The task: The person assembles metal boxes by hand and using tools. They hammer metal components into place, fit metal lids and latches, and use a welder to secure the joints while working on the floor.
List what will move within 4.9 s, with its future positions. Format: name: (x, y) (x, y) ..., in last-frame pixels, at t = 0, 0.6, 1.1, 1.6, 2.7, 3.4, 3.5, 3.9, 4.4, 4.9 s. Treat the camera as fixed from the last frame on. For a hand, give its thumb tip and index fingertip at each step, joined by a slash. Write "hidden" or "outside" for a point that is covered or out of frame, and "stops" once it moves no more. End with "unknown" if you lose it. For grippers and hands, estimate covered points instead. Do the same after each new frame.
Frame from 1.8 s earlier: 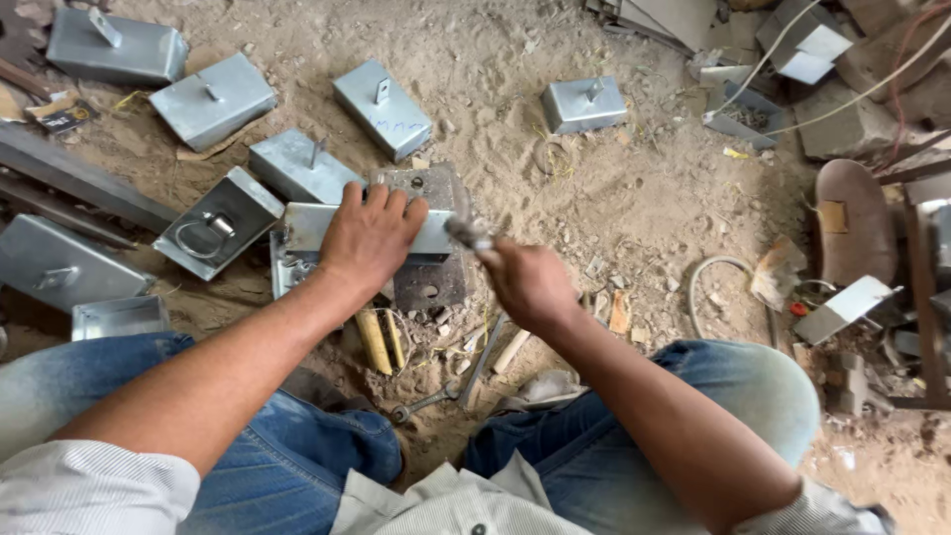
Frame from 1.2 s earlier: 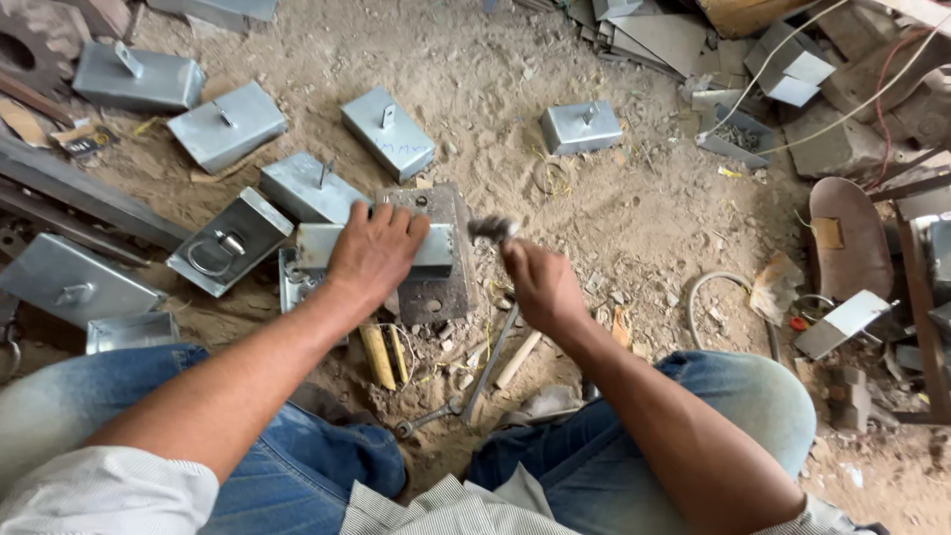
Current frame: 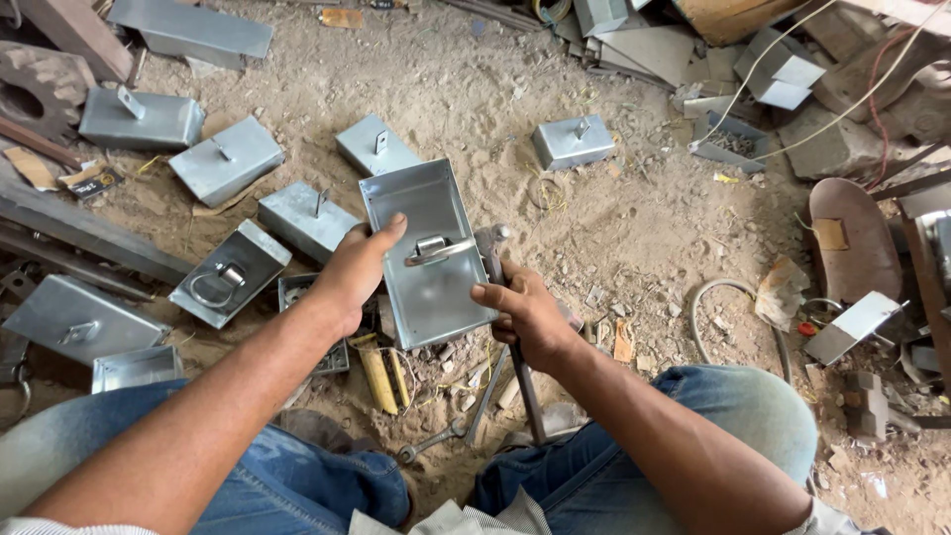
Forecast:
metal box with ring latch: (426, 254) (425, 276) (400, 295) (411, 336) (373, 256) (371, 255) (373, 256) (380, 273) (380, 276) (409, 280)
ball-peen hammer with dark handle: (507, 305) (508, 312) (492, 313) (491, 311) (484, 265) (466, 267) (469, 261) (474, 254) (520, 248) (532, 277)
left hand: (402, 223)/(409, 238) (423, 295)/(410, 167) (368, 254)/(383, 213) (381, 286)/(426, 260) (338, 238)/(356, 214) (335, 237)/(350, 220) (336, 238)/(360, 212) (347, 253)/(361, 242) (343, 253)/(368, 237) (377, 277)/(386, 243)
right hand: (474, 294)/(477, 284) (470, 302)/(475, 291) (457, 324)/(467, 316) (453, 336)/(455, 305) (481, 259)/(474, 273) (471, 262)/(471, 284) (477, 260)/(478, 284) (478, 255)/(472, 273) (519, 239)/(506, 269) (505, 249)/(494, 248)

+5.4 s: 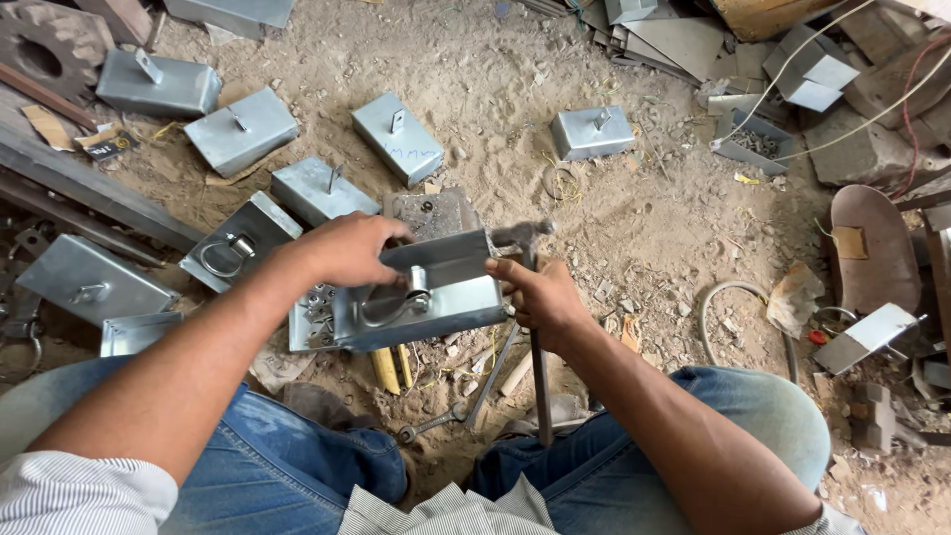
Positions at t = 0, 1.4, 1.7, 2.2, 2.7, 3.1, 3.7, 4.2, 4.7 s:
metal box with ring latch: (419, 291) (380, 262) (390, 265) (386, 271) (413, 276) (433, 220) (416, 219) (425, 215) (429, 216)
ball-peen hammer with dark handle: (533, 302) (484, 242) (485, 240) (515, 220) (531, 215) (546, 216) (474, 231) (514, 221) (519, 226)
left hand: (395, 285)/(407, 245) (402, 247)/(376, 252) (416, 250)/(377, 261) (408, 258)/(388, 252) (421, 279)/(418, 268) (437, 277)/(429, 269) (436, 274)/(427, 266) (440, 272)/(426, 270) (439, 272)/(430, 274)
right hand: (494, 269)/(502, 279) (498, 240)/(494, 272) (498, 240)/(498, 269) (520, 222)/(517, 259) (535, 213)/(525, 255) (554, 216)/(537, 256) (487, 241)/(487, 269) (515, 239)/(509, 251) (504, 233)/(510, 247)

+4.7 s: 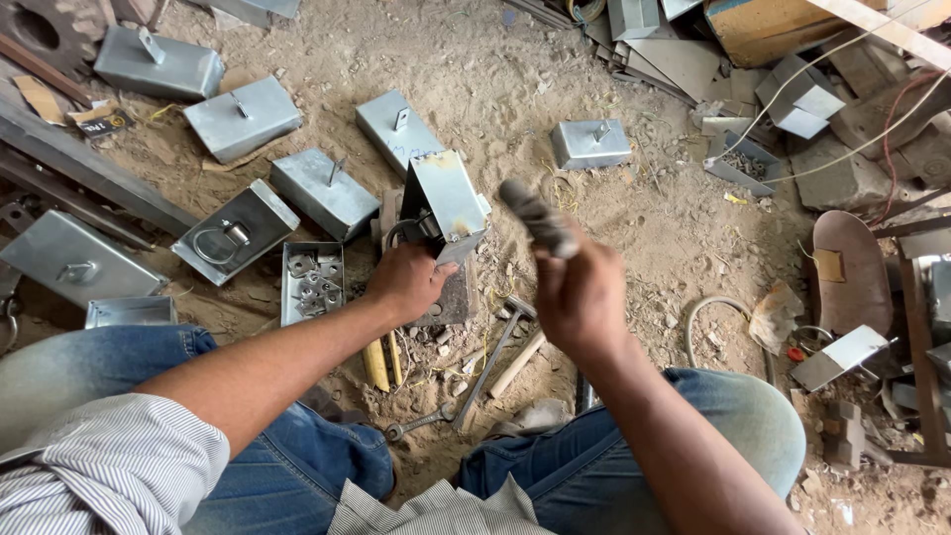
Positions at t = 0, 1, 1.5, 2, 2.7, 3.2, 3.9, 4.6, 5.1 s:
ball-peen hammer with dark handle: (542, 223) (543, 211) (553, 206) (517, 223) (491, 241) (494, 235) (514, 221) (511, 224) (546, 211)
left hand: (449, 266)/(439, 268) (454, 267)/(441, 270) (462, 268)/(444, 279) (460, 265)/(444, 276) (462, 265)/(450, 276) (452, 265)/(444, 272) (461, 266)/(442, 280) (467, 261)/(445, 287) (465, 264)/(444, 288)
right hand: (529, 228)/(530, 243) (546, 227)/(542, 256) (554, 222)/(549, 257) (529, 239)/(532, 265) (514, 247)/(516, 279) (514, 247)/(513, 273) (535, 238)/(521, 267) (528, 241)/(521, 280) (555, 232)/(543, 275)

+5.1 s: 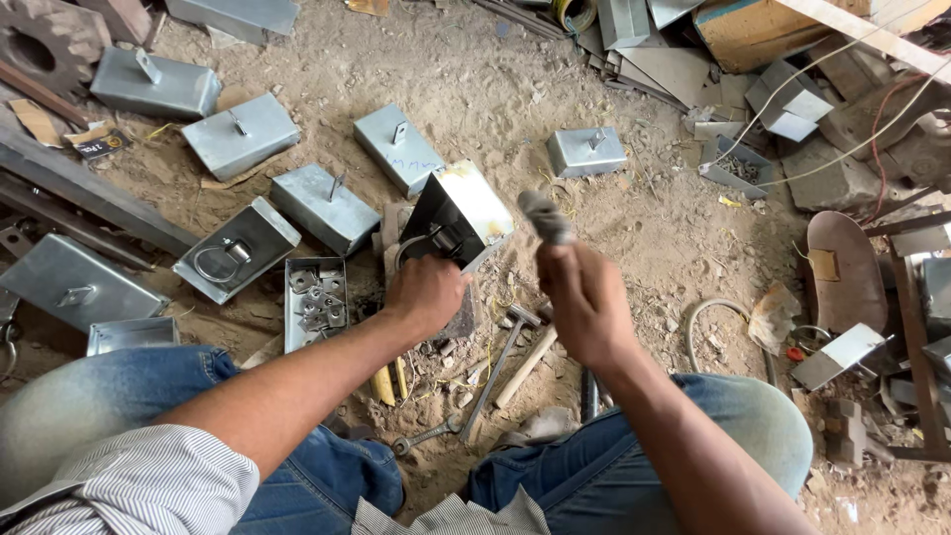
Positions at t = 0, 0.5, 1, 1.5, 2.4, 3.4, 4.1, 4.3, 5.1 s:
metal box with ring latch: (458, 218) (439, 226) (436, 227) (436, 233) (392, 285) (403, 280) (453, 235) (457, 236) (454, 254)
ball-peen hammer with dark handle: (547, 223) (547, 224) (540, 243) (541, 247) (559, 244) (540, 277) (557, 293) (556, 296) (552, 280)
left hand: (467, 275)/(447, 299) (454, 285)/(439, 293) (456, 286)/(438, 293) (457, 288)/(440, 293) (415, 282)/(372, 287) (430, 267)/(385, 289) (422, 265)/(411, 274) (423, 263)/(422, 268) (434, 252)/(421, 208)
right hand: (556, 243)/(545, 285) (557, 240)/(541, 275) (539, 264)/(544, 282) (533, 268)/(542, 280) (579, 253)/(552, 282) (551, 222)/(523, 261) (515, 254)/(527, 252) (511, 261)/(525, 249) (494, 278)/(520, 251)

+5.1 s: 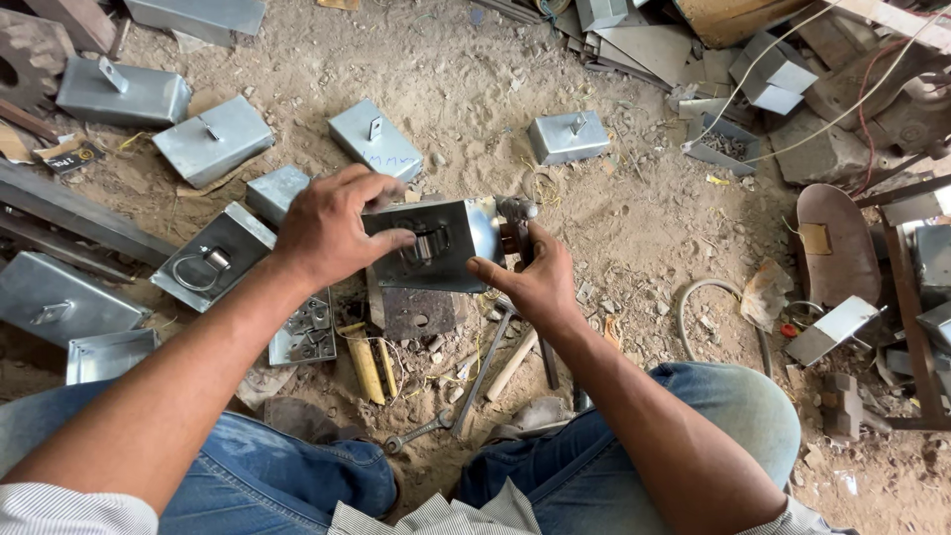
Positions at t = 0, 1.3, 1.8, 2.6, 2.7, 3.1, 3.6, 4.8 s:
metal box with ring latch: (428, 247) (384, 256) (386, 256) (396, 329) (391, 310) (357, 288) (371, 269) (489, 236)
ball-peen hammer with dark handle: (529, 267) (479, 243) (495, 234) (492, 276) (501, 289) (503, 302) (481, 323) (472, 414)
left hand: (407, 246)/(392, 202) (361, 246)/(392, 222) (360, 241)/(392, 218) (365, 283)/(358, 252) (353, 270)/(350, 242) (331, 272)/(329, 234) (341, 229)/(327, 221) (449, 347)/(433, 288)
right hand: (469, 269)/(496, 240) (492, 237)/(490, 281) (508, 216)/(495, 263) (497, 260)/(497, 257) (487, 279)/(491, 283) (501, 312)/(500, 300) (474, 301)/(483, 288) (536, 243)/(459, 245)

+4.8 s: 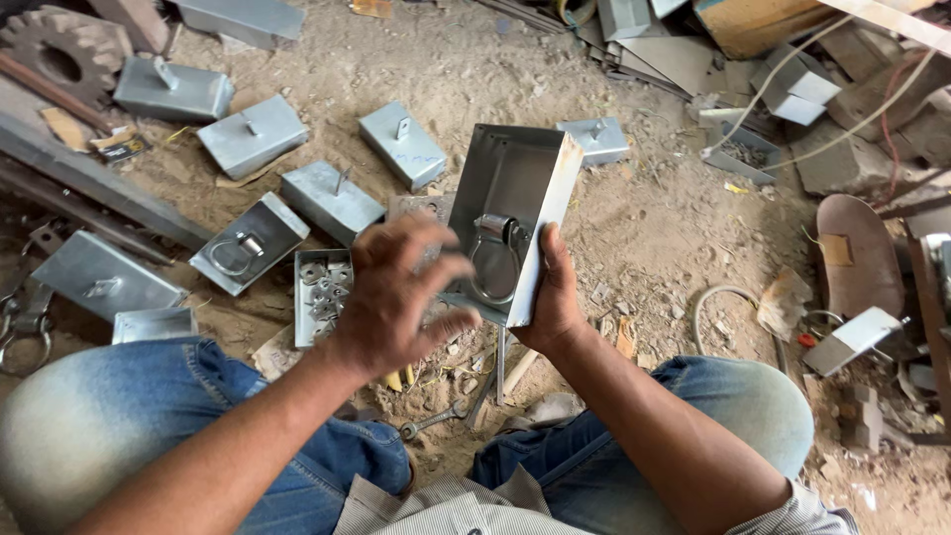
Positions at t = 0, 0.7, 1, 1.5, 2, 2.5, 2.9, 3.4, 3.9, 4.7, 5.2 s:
metal box with ring latch: (513, 224) (479, 246) (450, 265) (436, 292) (443, 310) (444, 309) (427, 305) (422, 292) (428, 287) (447, 273) (456, 251)
left hand: (472, 322)/(459, 269) (474, 320)/(445, 301) (433, 325)/(397, 181) (394, 339)/(392, 170) (396, 289)/(381, 161) (418, 274)/(411, 194) (369, 253)/(395, 169) (360, 245)/(379, 173) (356, 240)/(371, 161) (436, 303)/(399, 185) (457, 246)/(439, 252)
right hand: (558, 231)/(483, 233) (532, 247)/(469, 254) (506, 271)/(453, 278) (492, 300)/(448, 285) (508, 300)/(466, 321) (509, 283)/(462, 304) (485, 279)/(443, 304) (458, 287)/(438, 275) (461, 282)/(446, 262) (503, 263)/(449, 275) (515, 250)/(450, 260)

